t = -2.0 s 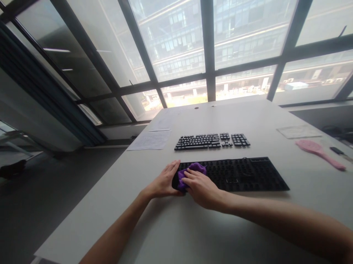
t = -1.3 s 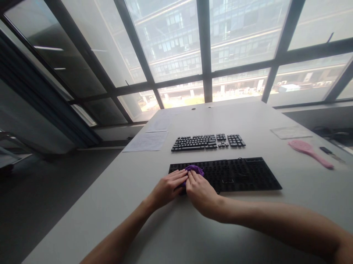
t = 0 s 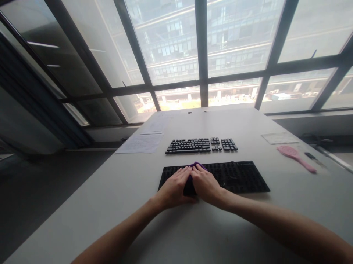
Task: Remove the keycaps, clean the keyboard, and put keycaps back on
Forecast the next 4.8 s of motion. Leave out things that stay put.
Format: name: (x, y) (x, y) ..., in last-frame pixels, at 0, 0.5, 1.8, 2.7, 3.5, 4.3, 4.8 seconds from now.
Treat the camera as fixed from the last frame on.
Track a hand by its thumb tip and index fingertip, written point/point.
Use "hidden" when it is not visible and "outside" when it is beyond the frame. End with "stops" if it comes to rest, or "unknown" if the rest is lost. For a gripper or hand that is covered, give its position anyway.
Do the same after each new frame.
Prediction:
purple cleaning cloth: (196, 169) (195, 174) (197, 173) (198, 174) (201, 179) (201, 170) (202, 179)
left hand: (195, 202)/(195, 170) (190, 188)/(194, 177) (187, 188)/(194, 178) (189, 190)/(197, 176) (191, 188)/(198, 178) (196, 194)/(195, 171) (193, 192)/(201, 178)
right hand: (193, 181)/(189, 170) (192, 189)/(187, 180) (190, 189)/(187, 180) (188, 192)/(187, 177) (189, 197)/(188, 189) (196, 181)/(194, 173) (197, 194)/(195, 191)

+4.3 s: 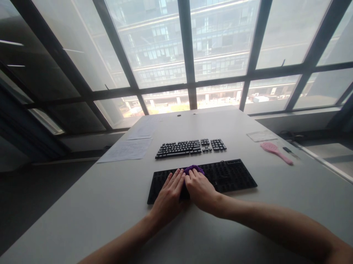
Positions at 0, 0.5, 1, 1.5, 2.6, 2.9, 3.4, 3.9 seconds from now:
purple cleaning cloth: (192, 172) (194, 181) (194, 170) (200, 175) (201, 168) (205, 173) (208, 177) (208, 170)
left hand: (188, 197)/(187, 174) (186, 196)/(192, 180) (185, 192)/(190, 174) (191, 200)/(196, 182) (202, 188)/(201, 170) (204, 196)/(204, 177) (203, 195)/(207, 181) (207, 193)/(208, 174)
right hand: (188, 184)/(185, 175) (190, 197)/(188, 195) (194, 181)/(190, 176) (198, 192)/(191, 184) (204, 174)/(198, 172) (207, 186)/(199, 184) (210, 193)/(200, 183) (214, 176)/(206, 172)

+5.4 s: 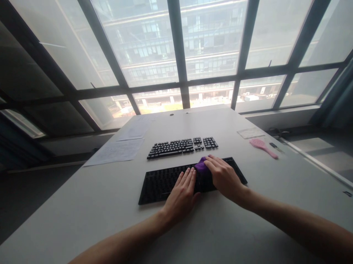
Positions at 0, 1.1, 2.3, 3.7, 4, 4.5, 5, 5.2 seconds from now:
purple cleaning cloth: (203, 167) (211, 169) (224, 161) (222, 172) (229, 175) (237, 177) (217, 169) (217, 180)
left hand: (198, 191)/(198, 171) (198, 191)/(198, 170) (199, 192)/(203, 178) (198, 191)/(204, 176) (223, 194)/(225, 172) (236, 192)/(238, 183) (205, 193)/(205, 169) (206, 191)/(205, 166)
right hand: (213, 170)/(202, 164) (216, 175)/(208, 170) (237, 165)/(223, 160) (237, 180)/(223, 168) (237, 182)/(226, 177) (241, 190)/(231, 186) (224, 175)/(211, 169) (222, 192)/(207, 184)

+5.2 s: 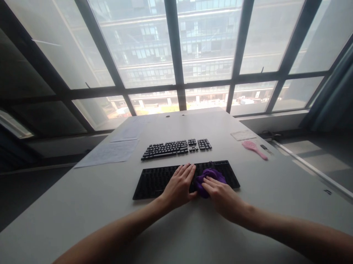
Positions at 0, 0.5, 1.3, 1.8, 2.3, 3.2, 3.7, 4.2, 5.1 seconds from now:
purple cleaning cloth: (209, 180) (203, 167) (189, 173) (203, 160) (204, 158) (188, 168) (163, 173) (150, 176) (147, 180)
left hand: (198, 192)/(198, 167) (191, 192)/(189, 171) (178, 197)/(179, 178) (196, 188)/(196, 184) (196, 184)/(194, 185) (149, 179)/(152, 176) (140, 183)/(143, 179) (141, 186)/(146, 171) (133, 182)/(141, 175)
right hand: (214, 192)/(199, 185) (209, 171)/(199, 168) (196, 180)/(184, 178) (209, 161)/(200, 155) (210, 160)/(202, 155) (192, 169)/(182, 169) (169, 173)/(159, 173) (148, 182)/(141, 178) (143, 187)/(136, 187)

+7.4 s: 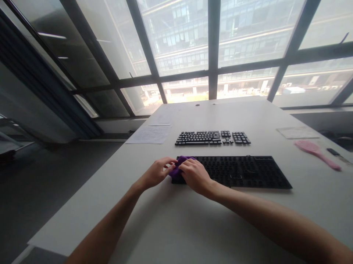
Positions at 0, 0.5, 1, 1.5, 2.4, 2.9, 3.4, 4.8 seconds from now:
purple cleaning cloth: (180, 166) (181, 165) (187, 171) (192, 166) (236, 165) (259, 168) (272, 168) (272, 165)
left hand: (176, 166)/(178, 163) (180, 175)/(183, 172) (184, 181)/(186, 179) (190, 176)/(191, 175) (238, 179)/(240, 174) (261, 180)/(259, 176) (270, 178)/(266, 174) (270, 172)/(271, 166)
right hand: (181, 171)/(180, 172) (184, 173)/(179, 170) (185, 182)/(181, 176) (189, 178)/(186, 175) (243, 175)/(235, 174) (266, 179)/(256, 175) (276, 174)/(267, 170) (277, 168)/(270, 163)

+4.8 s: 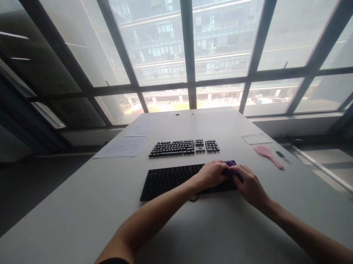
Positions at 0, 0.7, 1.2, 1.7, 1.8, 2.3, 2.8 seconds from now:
purple cleaning cloth: (231, 172) (243, 179) (274, 196) (281, 187) (281, 186) (275, 184) (288, 177)
left hand: (230, 178)/(231, 173) (237, 184)/(234, 175) (259, 184)/(258, 189) (271, 163)/(277, 171) (273, 165)/(278, 174) (280, 161)/(282, 173) (282, 161)/(293, 143)
right hand: (235, 174)/(230, 171) (243, 166)/(244, 175) (278, 183)/(268, 185) (294, 175)/(278, 176) (290, 175)/(275, 175) (296, 173)/(267, 175) (293, 181)/(283, 175)

